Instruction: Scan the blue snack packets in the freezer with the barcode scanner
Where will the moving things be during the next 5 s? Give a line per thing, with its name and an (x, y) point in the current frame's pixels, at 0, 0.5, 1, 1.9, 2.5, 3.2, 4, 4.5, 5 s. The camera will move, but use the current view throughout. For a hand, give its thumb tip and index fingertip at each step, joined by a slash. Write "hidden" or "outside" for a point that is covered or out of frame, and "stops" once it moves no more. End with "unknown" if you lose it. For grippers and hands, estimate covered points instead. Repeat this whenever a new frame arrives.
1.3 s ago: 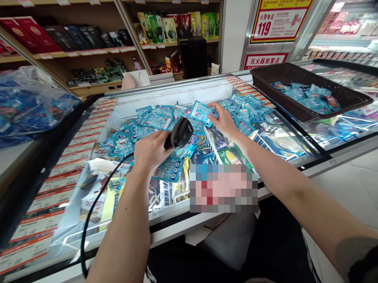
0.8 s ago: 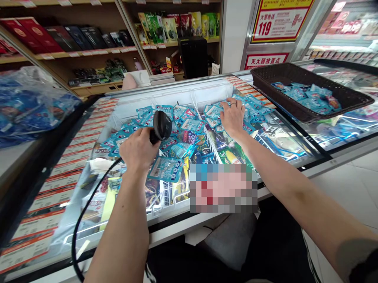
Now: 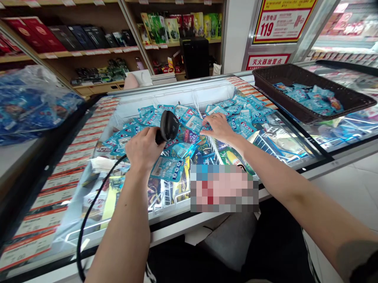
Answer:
black barcode scanner: (168, 127) (176, 129) (181, 133) (184, 135) (184, 135) (168, 128) (145, 138) stops
blue snack packet: (195, 123) (205, 116) (205, 115) (206, 115) (206, 115) (214, 115) (212, 113) stops
blue snack packet: (168, 168) (168, 168) (168, 168) (168, 168) (168, 168) (168, 168) (168, 168) (165, 169) (189, 160)
left hand: (164, 139)/(160, 132) (171, 142)/(167, 133) (173, 145)/(173, 135) (176, 145)/(174, 136) (175, 145)/(175, 135) (163, 141)/(159, 132) (141, 151)/(137, 142) stops
right hand: (200, 133)/(203, 126) (210, 118)/(209, 110) (210, 116)/(210, 110) (210, 116)/(210, 111) (210, 117)/(211, 112) (217, 115)/(216, 106) (191, 136)/(191, 137) (171, 175)/(180, 155) (187, 154)/(184, 143)

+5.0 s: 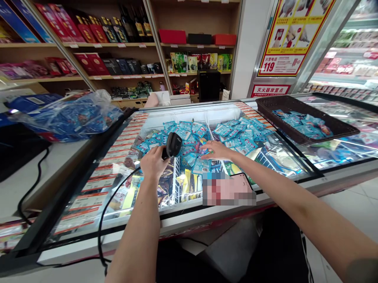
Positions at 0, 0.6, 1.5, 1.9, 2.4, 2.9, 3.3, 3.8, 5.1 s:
black barcode scanner: (172, 145) (177, 144) (207, 143) (207, 142) (207, 143) (207, 142) (203, 140) (195, 139) (170, 137)
blue snack packet: (202, 164) (214, 147) (223, 133) (223, 133) (223, 133) (225, 134) (226, 134) (225, 133) hidden
left hand: (167, 155)/(166, 148) (171, 154)/(170, 146) (200, 150)/(200, 144) (201, 151)/(200, 145) (202, 151)/(201, 145) (202, 150)/(200, 144) (197, 148)/(196, 143) (190, 148)/(188, 142) (166, 147)/(163, 142)
right hand: (202, 159)/(200, 151) (214, 145)/(217, 140) (228, 132)/(226, 128) (228, 133)/(227, 129) (228, 133)/(227, 129) (229, 131)/(228, 128) (224, 136)/(225, 126) (225, 138)/(224, 131) (178, 135)/(180, 130)

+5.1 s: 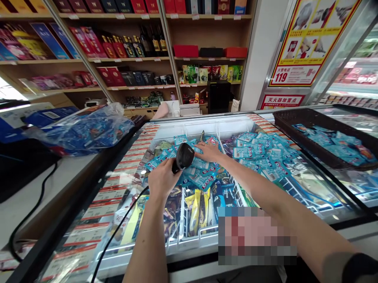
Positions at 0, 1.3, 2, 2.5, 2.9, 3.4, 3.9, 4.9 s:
black barcode scanner: (184, 156) (189, 159) (213, 159) (224, 159) (225, 162) (226, 162) (226, 162) (213, 156)
blue snack packet: (201, 162) (213, 168) (231, 154) (243, 145) (242, 146) (241, 147) (241, 146) (243, 153)
left hand: (180, 168)/(176, 162) (184, 172)/(182, 163) (205, 171)/(204, 162) (218, 170)/(216, 162) (218, 171)/(216, 163) (219, 172)/(217, 164) (219, 172)/(217, 163) (207, 167)/(204, 159)
right hand: (192, 153)/(194, 146) (211, 174)/(211, 159) unknown

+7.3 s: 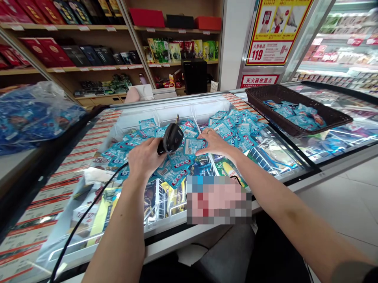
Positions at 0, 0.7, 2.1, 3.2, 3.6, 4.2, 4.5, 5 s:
black barcode scanner: (171, 139) (177, 143) (181, 146) (180, 145) (172, 140) (166, 137) stops
blue snack packet: (195, 146) (203, 131) (204, 128) (205, 127) (218, 124) (218, 120) hidden hidden
left hand: (166, 150)/(163, 142) (168, 152)/(168, 144) (171, 156)/(172, 147) (171, 155)/(172, 146) (167, 151)/(163, 144) (164, 149)/(158, 143) stops
right hand: (196, 155)/(196, 140) (207, 132)/(206, 126) (208, 131)/(209, 125) (210, 130)/(210, 123) (222, 123)/(221, 116) (212, 133)/(211, 129) (202, 139)/(196, 130) (197, 141)/(197, 135)

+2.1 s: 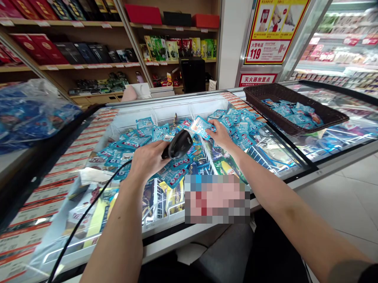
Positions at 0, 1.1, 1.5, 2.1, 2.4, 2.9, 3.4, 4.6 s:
black barcode scanner: (179, 145) (178, 144) (170, 139) (164, 136) (162, 136) (162, 135) (164, 136) (167, 137)
blue snack packet: (202, 127) (203, 126) (217, 122) (216, 119) hidden hidden hidden hidden
left hand: (169, 155)/(170, 146) (169, 154)/(169, 145) (165, 150)/(161, 143) (161, 148)/(156, 142) (160, 148)/(154, 142) (160, 148)/(154, 141) (161, 148)/(156, 142) (164, 149)/(158, 143)
right hand: (207, 130)/(207, 124) (208, 128)/(208, 121) (220, 121)/(219, 115) (211, 132)/(209, 128) (200, 138)/(194, 129) (195, 140)/(195, 134) (203, 135)/(199, 127) (194, 138)/(201, 128)

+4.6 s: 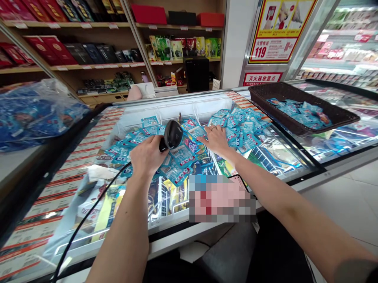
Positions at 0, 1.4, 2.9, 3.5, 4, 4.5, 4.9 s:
black barcode scanner: (172, 135) (183, 142) (169, 134) (166, 134) (167, 133) (169, 134) (177, 136)
blue snack packet: (198, 133) (206, 124) (217, 125) (222, 121) (222, 121) (222, 121) hidden
blue snack packet: (182, 155) (182, 155) (182, 155) (182, 155) (188, 150) (188, 145) (205, 122)
left hand: (169, 147)/(163, 141) (174, 153)/(174, 143) (166, 147)/(160, 141) (164, 145)/(158, 139) (166, 146)/(159, 140) (167, 146)/(160, 140) (171, 148)/(167, 140)
right hand: (199, 137)/(205, 127) (215, 125)/(213, 119) (216, 128)/(217, 125) (195, 149)/(190, 139) (202, 146)/(196, 148) (194, 155)/(193, 142) (213, 126)/(214, 120)

